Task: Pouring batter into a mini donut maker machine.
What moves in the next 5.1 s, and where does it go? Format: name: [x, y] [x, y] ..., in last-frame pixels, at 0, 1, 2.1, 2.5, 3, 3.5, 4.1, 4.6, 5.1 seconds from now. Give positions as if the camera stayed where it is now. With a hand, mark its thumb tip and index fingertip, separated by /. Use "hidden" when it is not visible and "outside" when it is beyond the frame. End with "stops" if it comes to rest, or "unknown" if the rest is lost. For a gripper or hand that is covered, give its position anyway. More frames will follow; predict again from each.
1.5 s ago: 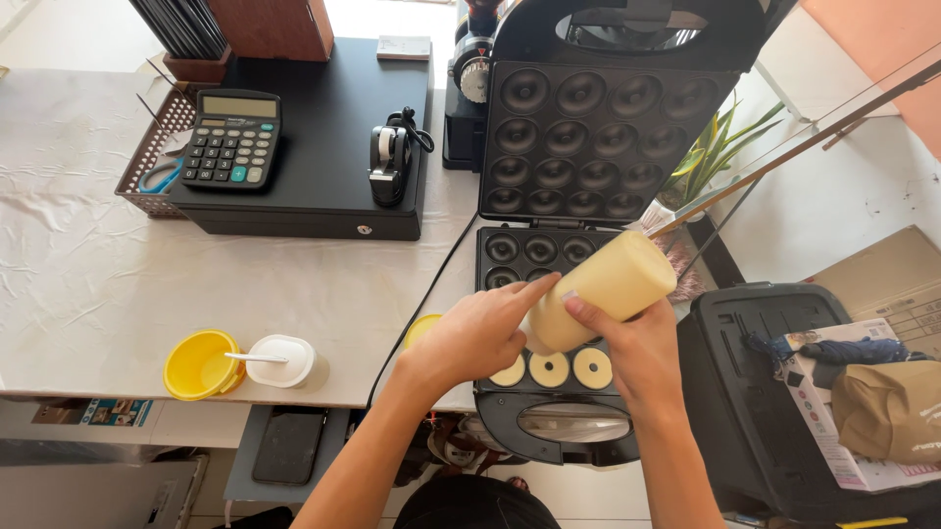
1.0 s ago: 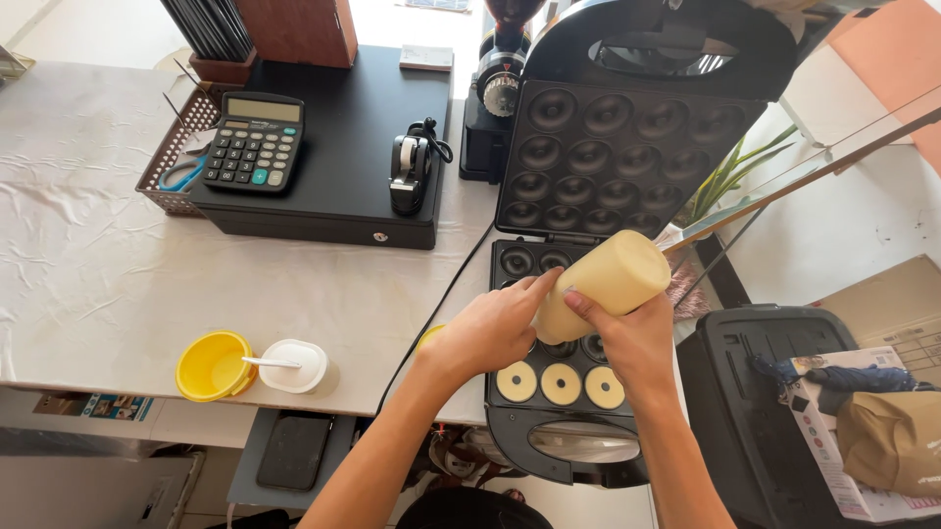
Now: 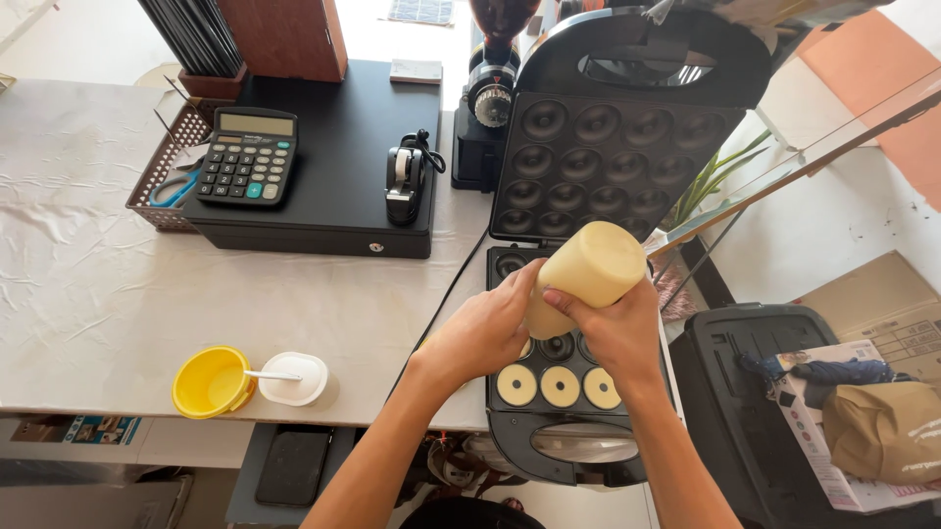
squeeze bottle of pale yellow batter: [587, 278] [567, 268] [569, 270] [597, 285] [638, 299] [652, 295] [648, 294] [662, 284] [656, 274]
left hand: [517, 329]/[538, 257] [504, 323]/[516, 251] [503, 325]/[516, 253] [528, 339]/[552, 262] [569, 335]/[594, 274] [637, 350]/[612, 283] [619, 338]/[597, 276] [658, 332]/[652, 254] [655, 307]/[638, 254]
right hand: [546, 293]/[571, 261] [527, 287]/[546, 261] [528, 290]/[545, 261] [560, 300]/[585, 268] [613, 302]/[638, 269] [619, 308]/[636, 278] [623, 299]/[642, 270] [643, 292]/[654, 264] [639, 285]/[650, 256]

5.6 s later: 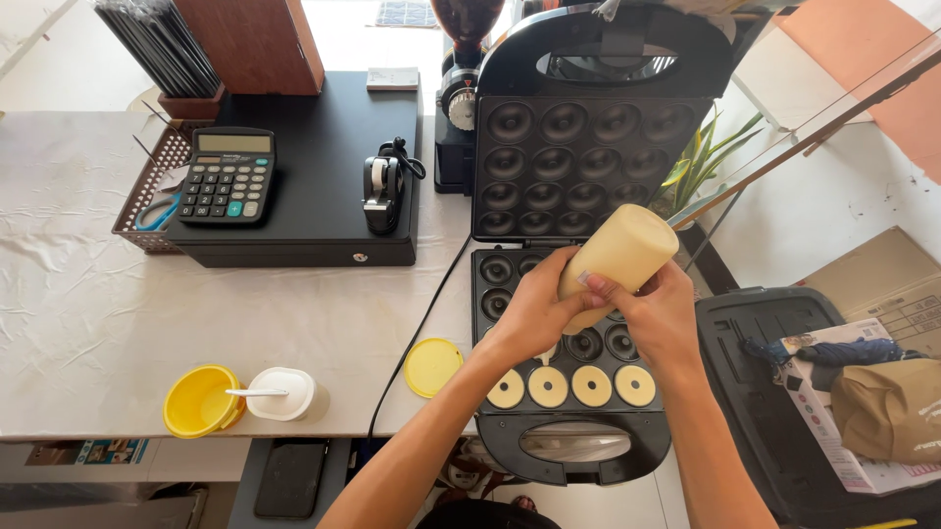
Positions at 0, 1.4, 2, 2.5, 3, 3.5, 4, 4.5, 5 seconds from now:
squeeze bottle of pale yellow batter: [615, 264] [613, 264] [616, 261] [608, 265] [624, 265] [629, 269] [647, 285] [678, 290] [709, 291]
left hand: [608, 296]/[590, 254] [608, 296]/[593, 255] [609, 292]/[593, 252] [604, 296]/[588, 252] [614, 296]/[601, 251] [617, 304]/[606, 255] [637, 319]/[624, 270] [656, 326]/[639, 262] [667, 360]/[646, 294]
right hand: [592, 277]/[610, 246] [588, 277]/[610, 249] [591, 273]/[613, 246] [582, 278]/[604, 254] [599, 276]/[621, 248] [604, 282]/[625, 254] [626, 295]/[645, 265] [645, 287]/[661, 264] [686, 285]/[706, 260]

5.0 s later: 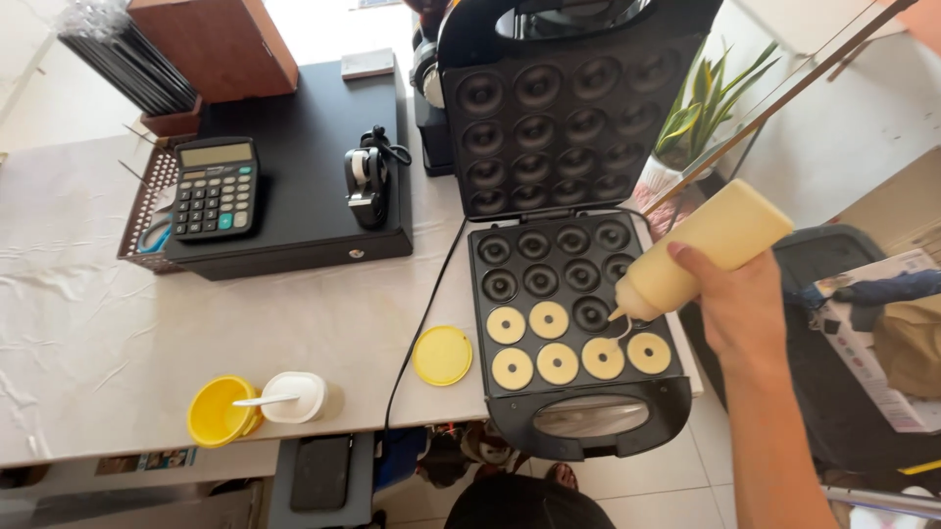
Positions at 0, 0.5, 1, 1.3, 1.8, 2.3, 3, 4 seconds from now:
squeeze bottle of pale yellow batter: [703, 251] [713, 239] [710, 234] [713, 235] [690, 242] [679, 235] stops
left hand: [653, 333]/[627, 265] [562, 278]/[556, 245] [600, 282]/[596, 241] [702, 304]/[698, 243] [648, 232]/[647, 192] [659, 274]/[652, 222] stops
right hand: [677, 248]/[697, 218] [687, 235]/[711, 205] [681, 232]/[706, 201] [682, 234]/[711, 202] [662, 239]/[691, 196] [657, 242]/[665, 224] [648, 243]/[661, 224] [649, 249]/[664, 231]

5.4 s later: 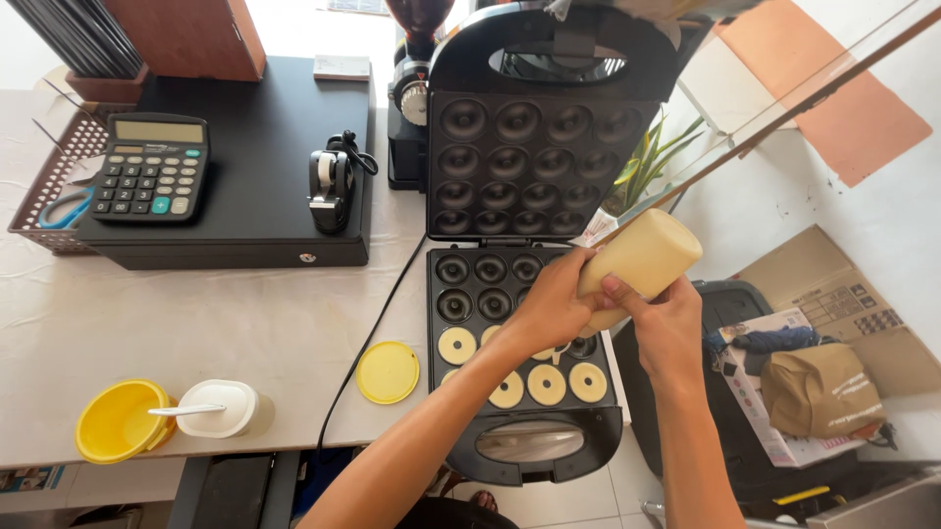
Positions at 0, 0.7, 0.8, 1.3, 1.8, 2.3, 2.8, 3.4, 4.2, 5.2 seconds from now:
squeeze bottle of pale yellow batter: [637, 267] [622, 266] [624, 267] [645, 272] [646, 275] [643, 276] [665, 286] [674, 283] [662, 281] [648, 276]
left hand: [613, 298]/[605, 263] [603, 298]/[593, 265] [606, 300]/[594, 269] [624, 303]/[614, 261] [627, 305]/[618, 258] [624, 306]/[617, 266] [643, 316]/[632, 274] [654, 311]/[644, 278] [641, 310]/[634, 277] [633, 303]/[621, 272]
right hand: [609, 280]/[626, 256] [596, 278]/[615, 253] [598, 280]/[615, 254] [621, 283]/[636, 264] [625, 284]/[638, 266] [625, 284]/[637, 266] [643, 292]/[653, 277] [652, 290]/[665, 274] [638, 291]/[652, 271] [624, 286]/[640, 263]

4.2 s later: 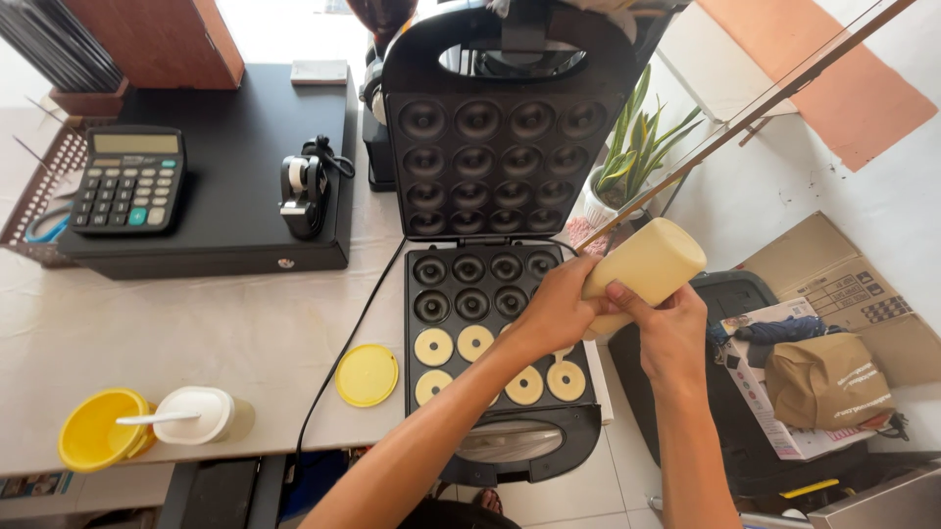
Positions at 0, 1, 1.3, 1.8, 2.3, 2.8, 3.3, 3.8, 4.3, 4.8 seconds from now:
squeeze bottle of pale yellow batter: [640, 275] [626, 270] [633, 272] [634, 265] [621, 265] [641, 273] [652, 271] [637, 245] [621, 240] [616, 232]
left hand: [619, 305]/[612, 272] [611, 298]/[599, 267] [620, 301]/[607, 269] [615, 294]/[608, 257] [605, 294]/[593, 266] [619, 301]/[612, 260] [635, 299]/[623, 261] [615, 276]/[608, 233] [598, 267]/[595, 231] [592, 260]/[590, 224]
right hand: [614, 286]/[631, 265] [601, 282]/[618, 257] [610, 285]/[626, 261] [609, 279]/[626, 254] [597, 278]/[614, 254] [616, 284]/[630, 267] [633, 278]/[642, 263] [619, 254]/[628, 241] [599, 248]/[610, 234] [591, 241]/[606, 224]

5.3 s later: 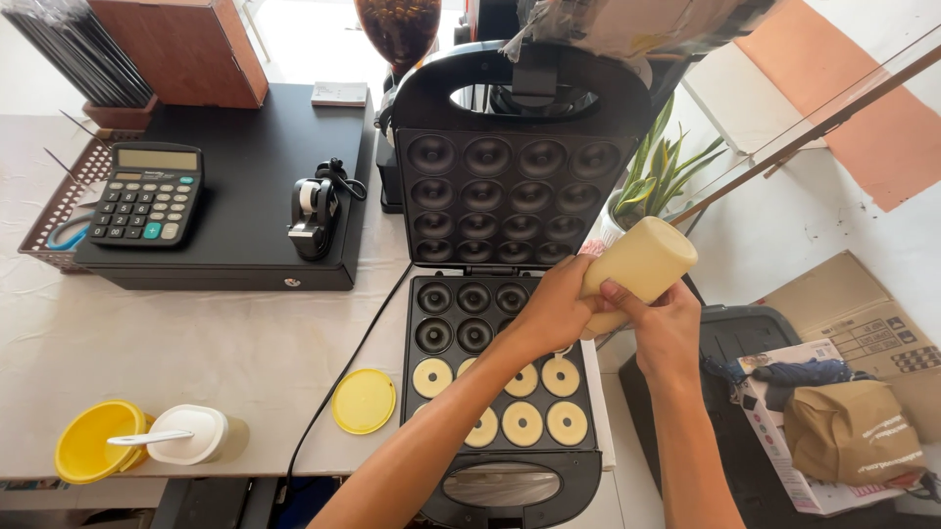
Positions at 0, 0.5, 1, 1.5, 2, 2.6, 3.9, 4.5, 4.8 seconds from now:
squeeze bottle of pale yellow batter: [635, 273] [645, 270] [626, 262] [644, 266] [615, 263] [630, 275] [606, 276] [585, 269] [584, 268]
left hand: [611, 303]/[606, 275] [622, 300]/[616, 272] [603, 295]/[598, 260] [618, 297]/[613, 270] [593, 295]/[589, 262] [604, 306]/[604, 262] [581, 306]/[581, 269] [558, 295]/[557, 261] [558, 294]/[555, 260]
right hand: [609, 285]/[626, 263] [618, 281]/[637, 263] [599, 275]/[617, 257] [616, 278]/[635, 259] [588, 275]/[606, 257] [604, 287]/[623, 264] [580, 284]/[596, 273] [556, 281]/[577, 265] [554, 282]/[577, 256]

